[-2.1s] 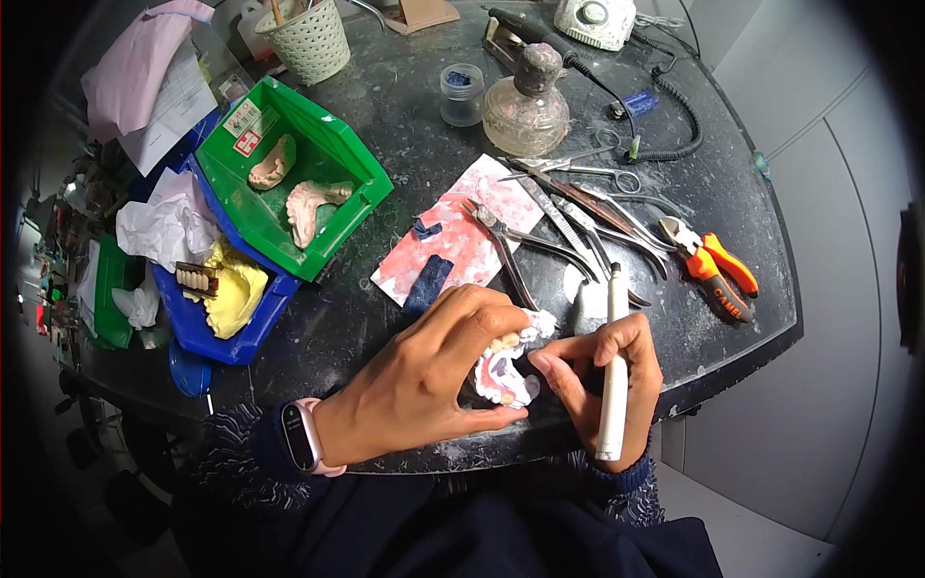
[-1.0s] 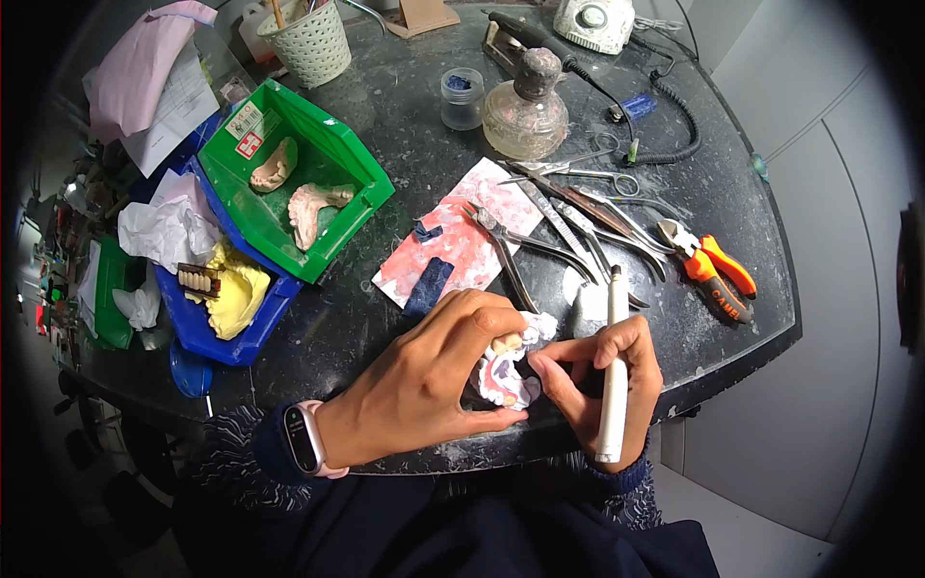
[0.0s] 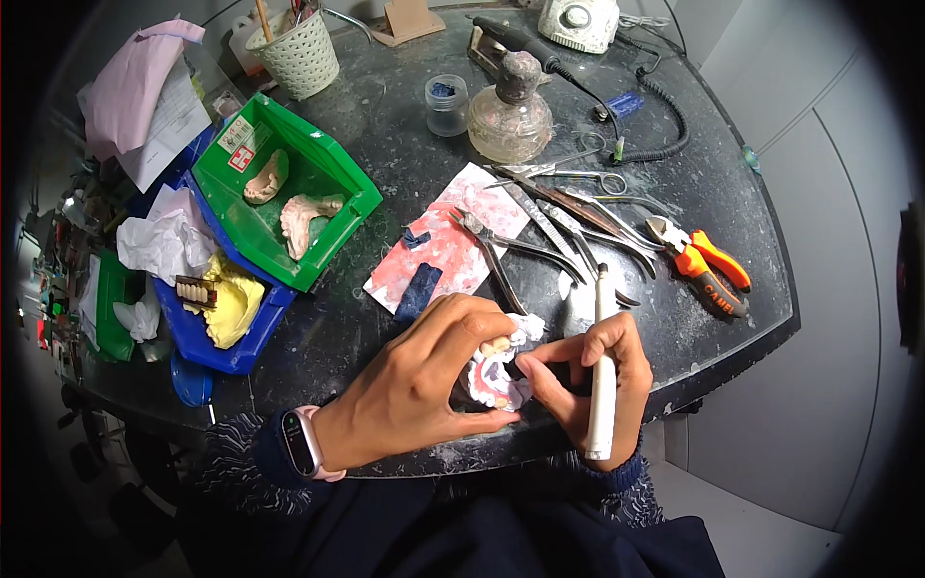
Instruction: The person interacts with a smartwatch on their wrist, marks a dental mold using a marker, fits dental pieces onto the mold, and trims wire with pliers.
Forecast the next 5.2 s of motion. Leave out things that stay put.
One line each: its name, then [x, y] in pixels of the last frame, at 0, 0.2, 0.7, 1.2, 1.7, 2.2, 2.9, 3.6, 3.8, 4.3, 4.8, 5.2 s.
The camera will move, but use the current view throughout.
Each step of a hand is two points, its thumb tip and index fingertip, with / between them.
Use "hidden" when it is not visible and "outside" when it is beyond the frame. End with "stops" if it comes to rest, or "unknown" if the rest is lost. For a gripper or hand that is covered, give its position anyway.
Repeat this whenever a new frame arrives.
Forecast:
white marker pen: [604, 367] [600, 366] [598, 363] [594, 361] [610, 361] [590, 355] [589, 351] [584, 345] [590, 343] [608, 343] [708, 349] [642, 367]
right hand: [527, 355]/[587, 352] [526, 353]/[583, 352] [524, 352]/[580, 349] [522, 351]/[579, 348] [535, 347]/[594, 345] [525, 343]/[578, 342] [522, 340]/[574, 337] [519, 342]/[570, 330] [519, 344]/[572, 327] [550, 326]/[588, 321] [705, 371]/[675, 279] [578, 355]/[606, 330]

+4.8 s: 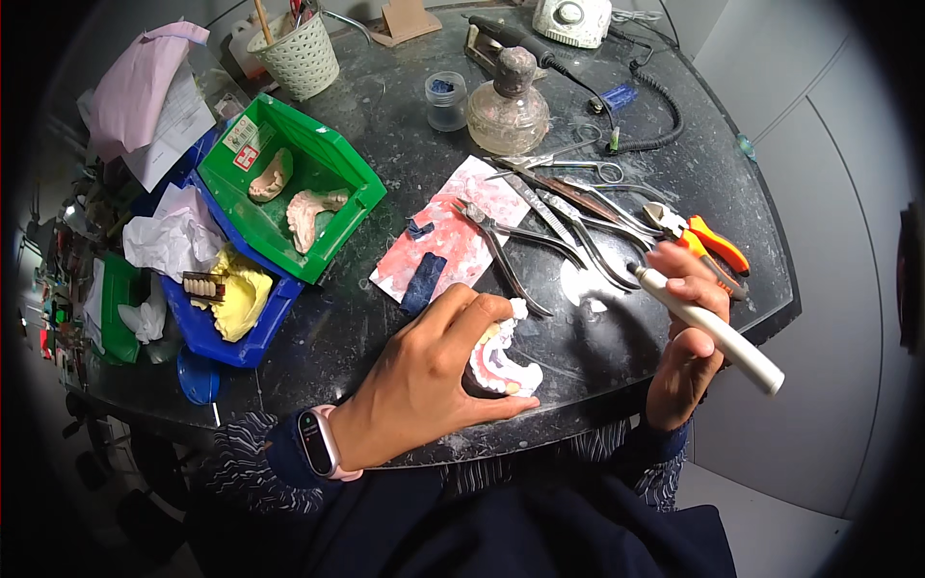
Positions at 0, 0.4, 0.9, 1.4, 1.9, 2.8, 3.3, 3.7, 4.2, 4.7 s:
white marker pen: [708, 327] [644, 348] [616, 363] [617, 366] [611, 370] [612, 374] [596, 362] [592, 357] [594, 351] [596, 360]
left hand: [523, 394]/[513, 308] [519, 393]/[511, 308] [516, 394]/[512, 309] [516, 393]/[509, 308] [518, 394]/[509, 309] [524, 393]/[509, 308] [518, 396]/[508, 310] [517, 394]/[503, 305] [526, 387]/[499, 292] [491, 326]/[496, 309]
right hand: [706, 347]/[673, 261] [581, 338]/[607, 314] [547, 343]/[571, 322] [550, 346]/[575, 325] [541, 348]/[567, 331] [543, 349]/[568, 331] [545, 343]/[562, 321] [527, 340]/[572, 320] [530, 334]/[576, 320] [531, 347]/[581, 330]

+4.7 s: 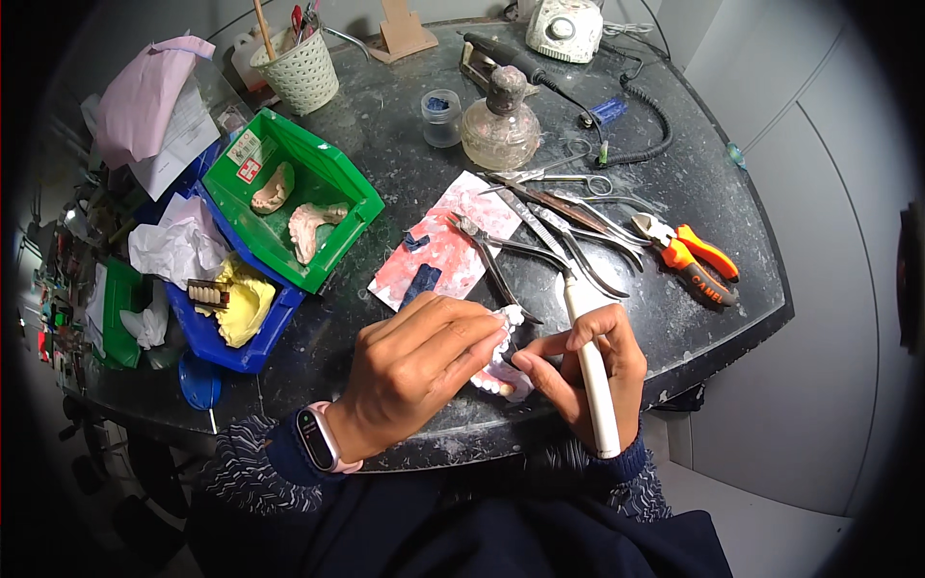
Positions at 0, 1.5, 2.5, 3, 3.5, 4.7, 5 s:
white marker pen: [590, 366] [547, 334] stops
steel pliers: [596, 218] [586, 263] [559, 353] [564, 352] [566, 365] [565, 347] [567, 344]
thin metal wire: [509, 354] [481, 361] [516, 384] [518, 386] [522, 406] [524, 391] [525, 385]
left hand: [488, 333]/[493, 317] [448, 332]/[445, 327] [473, 366]/[472, 355] [478, 364]/[474, 353] [487, 381]/[488, 376] [484, 382]/[480, 358] [486, 376]/[482, 353]
right hand: [527, 354]/[576, 337] [584, 281]/[601, 254] [565, 363]/[575, 331] [563, 365]/[584, 335] [566, 381]/[582, 349] [563, 359]/[580, 333] [565, 356]/[582, 330]

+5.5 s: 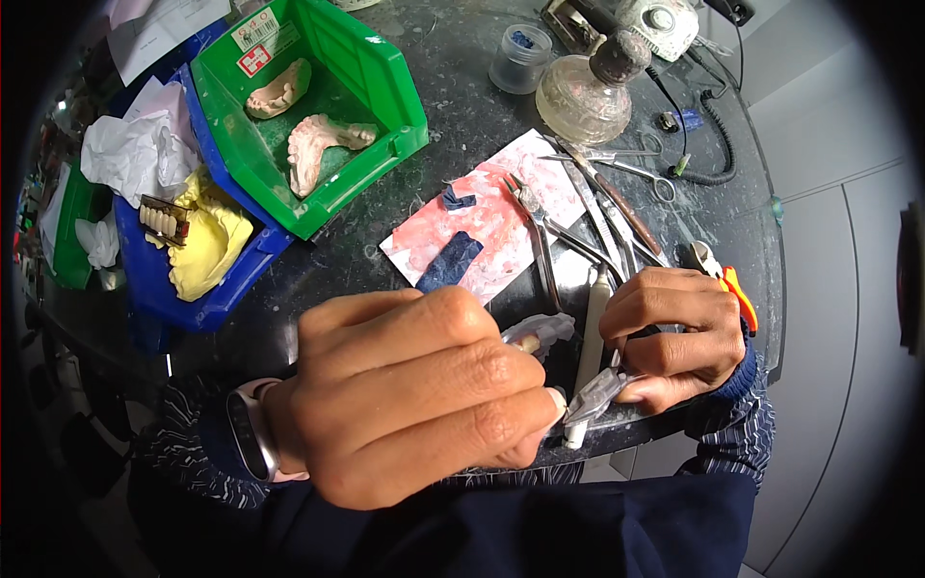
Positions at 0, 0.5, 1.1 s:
steel pliers: [613, 379] [625, 370] [634, 379]

